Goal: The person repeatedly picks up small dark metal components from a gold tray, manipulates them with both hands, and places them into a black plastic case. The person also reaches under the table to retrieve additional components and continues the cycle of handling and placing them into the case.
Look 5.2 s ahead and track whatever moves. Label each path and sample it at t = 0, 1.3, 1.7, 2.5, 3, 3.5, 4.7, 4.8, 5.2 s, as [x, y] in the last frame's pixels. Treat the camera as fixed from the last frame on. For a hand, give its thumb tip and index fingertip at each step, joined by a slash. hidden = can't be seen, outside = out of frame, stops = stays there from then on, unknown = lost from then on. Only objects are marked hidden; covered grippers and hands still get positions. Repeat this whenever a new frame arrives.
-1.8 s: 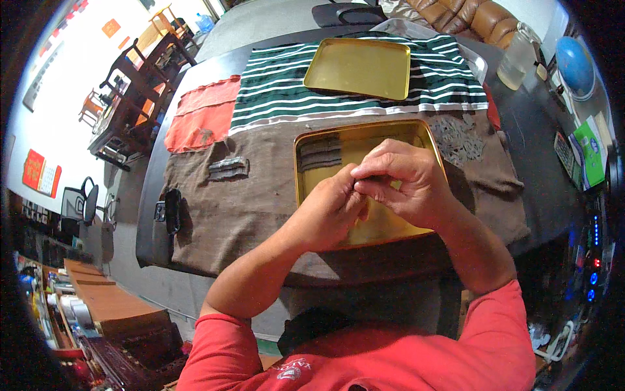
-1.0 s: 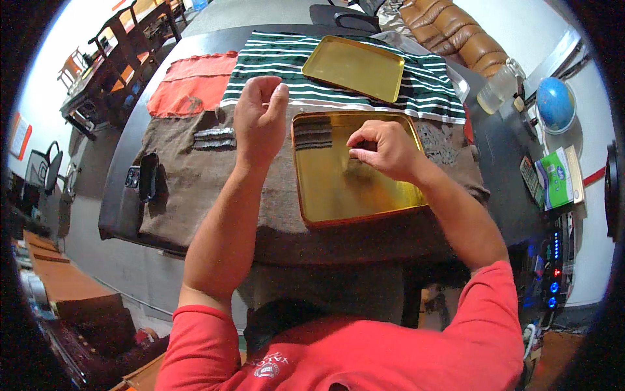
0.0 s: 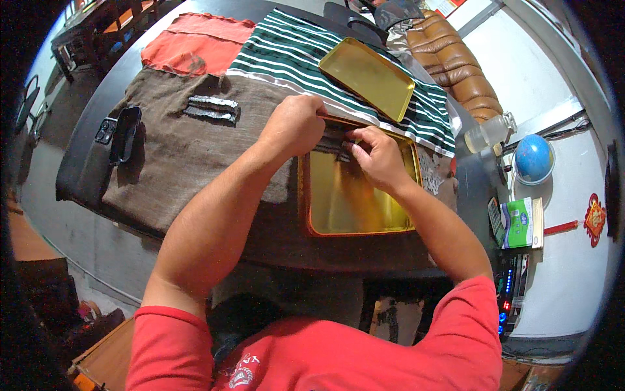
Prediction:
left hand: [315, 117]/[320, 114] [316, 121]/[321, 117] [317, 121]/[321, 116] [317, 119]/[322, 115] [317, 120]/[322, 116] [317, 119]/[322, 117] [307, 114]/[308, 110] [302, 109]/[303, 105] [244, 76]/[243, 68]
right hand: [350, 146]/[351, 134] [345, 145]/[359, 138] [346, 141]/[359, 140] [351, 159]/[355, 143] [355, 158]/[354, 145] [352, 160]/[357, 146] [400, 171]/[411, 151] [446, 192]/[455, 186] [493, 283]/[490, 291]

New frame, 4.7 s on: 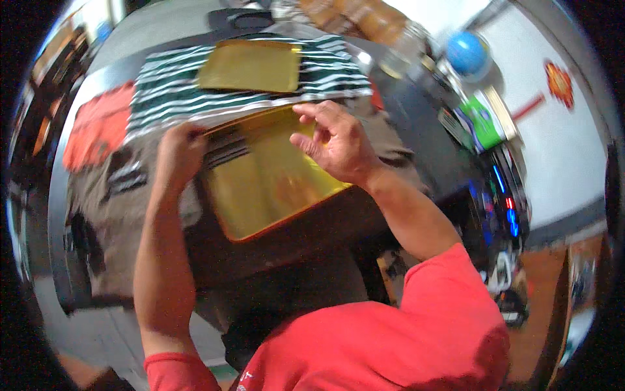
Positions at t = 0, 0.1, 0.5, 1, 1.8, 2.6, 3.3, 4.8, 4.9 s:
left hand: [202, 136]/[204, 131] [197, 133]/[198, 129] [144, 133]/[142, 125] [145, 132]/[142, 126] [211, 144]/[207, 140] [210, 151]/[206, 147] [172, 145]/[171, 141] [130, 132]/[139, 133] [131, 132]/[139, 134]
right hand: [301, 140]/[303, 115] [365, 133]/[373, 122] [483, 191]/[484, 199] [490, 192]/[490, 200] [486, 185]/[488, 195] [486, 186]/[488, 195] [495, 185]/[498, 189] [393, 269]/[392, 264] [393, 270]/[392, 265]

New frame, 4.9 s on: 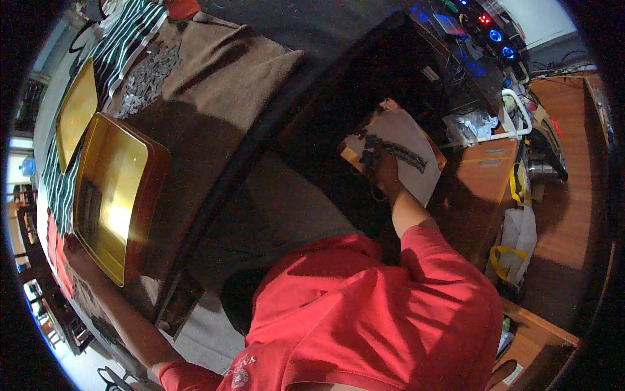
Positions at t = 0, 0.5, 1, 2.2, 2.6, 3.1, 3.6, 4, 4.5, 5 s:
stack of small dark metal plates: [371, 158] [371, 159] [374, 162] [379, 171] [380, 174] [386, 176] [377, 137] [204, 152] [204, 166] [190, 144]
left hand: [72, 236]/[77, 229] [73, 235]/[79, 229] [72, 235]/[78, 227] [74, 237]/[74, 225] [74, 237]/[76, 227] [73, 238]/[73, 227] [54, 278]/[48, 265] [149, 191]/[172, 153] [175, 150]/[197, 132] [158, 134]/[180, 114]
right hand: [371, 155]/[368, 149] [371, 155]/[370, 152] [373, 158]/[370, 149] [372, 171]/[382, 167] [376, 173]/[384, 170] [388, 166]/[386, 167] [380, 124]/[378, 122] [211, 144]/[207, 135] [203, 115]/[214, 108] [294, 115]/[291, 88]

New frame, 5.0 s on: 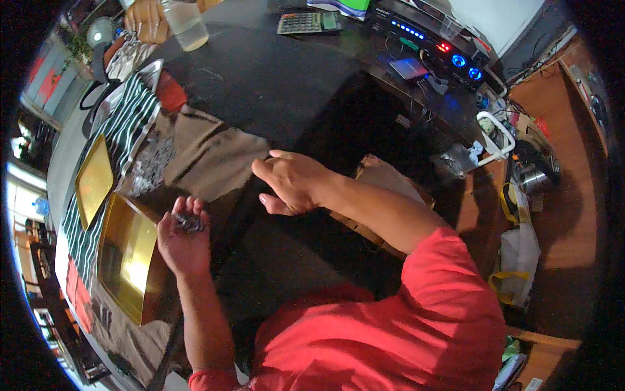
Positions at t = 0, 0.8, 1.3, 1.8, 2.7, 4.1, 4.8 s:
stack of small dark metal plates: [188, 223] [181, 243] [180, 241] [180, 242] [186, 243] hidden [124, 275]
left hand: [164, 213]/[179, 198] [158, 236]/[171, 224] [159, 232]/[170, 225] [156, 234]/[170, 221] [161, 237]/[172, 216] [109, 279]/[92, 255] [130, 275]/[112, 245]
right hand: [267, 195]/[263, 171] [384, 33]/[391, 37] [381, 31]/[389, 36] [383, 30]/[392, 35] [375, 27]/[386, 32] [122, 301]/[96, 292] [138, 291]/[109, 281]

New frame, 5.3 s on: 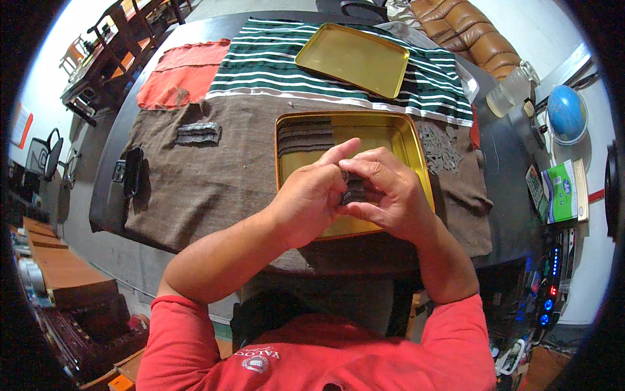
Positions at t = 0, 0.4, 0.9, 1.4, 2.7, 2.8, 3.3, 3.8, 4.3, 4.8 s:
stack of small dark metal plates: [353, 189] [362, 179] [356, 171] [357, 176] [357, 178] [356, 178] [366, 183] [358, 184] [357, 173] [359, 175]
left hand: [337, 186]/[363, 143] [358, 177]/[373, 162] [355, 177]/[372, 159] [362, 180]/[372, 158] [353, 180]/[370, 168] [355, 181]/[371, 164] [369, 199]/[367, 149] [371, 202]/[380, 187] [350, 172]/[370, 168] [353, 177]/[370, 159]
right hand: [347, 211]/[346, 165] [352, 196]/[356, 151] [370, 162]/[371, 151] [364, 170]/[360, 157] [354, 195]/[354, 156] [352, 192]/[353, 155] [358, 188]/[356, 173] [368, 174]/[359, 169] [364, 174]/[364, 157] [359, 180]/[360, 163]

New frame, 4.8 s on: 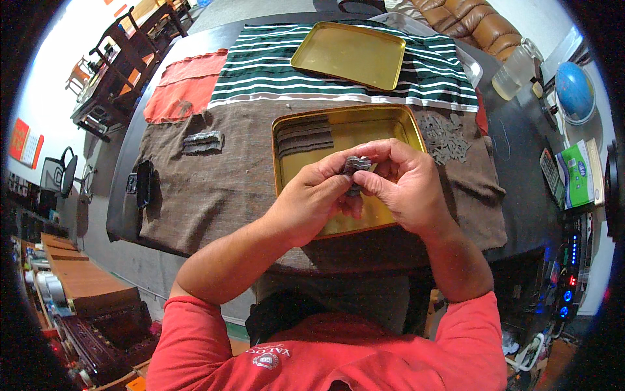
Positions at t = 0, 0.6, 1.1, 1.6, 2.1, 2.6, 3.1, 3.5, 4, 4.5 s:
stack of small dark metal plates: [356, 171] [348, 168] [351, 179] [349, 183] [347, 185] [346, 191] [351, 187] stops
left hand: [350, 173]/[368, 154] [345, 167]/[364, 160] [349, 177]/[366, 169] [353, 188]/[356, 146] [353, 190]/[351, 141] [351, 194]/[348, 140] [351, 188]/[350, 139] [353, 184]/[350, 137] [343, 183]/[347, 142] [348, 180]/[352, 145]
right hand: [356, 176]/[356, 158] [353, 182]/[352, 156] [344, 201]/[346, 157] [343, 203]/[345, 166] [340, 204]/[344, 166] [339, 209]/[340, 168] [344, 204]/[345, 164] [343, 201]/[342, 161] stops

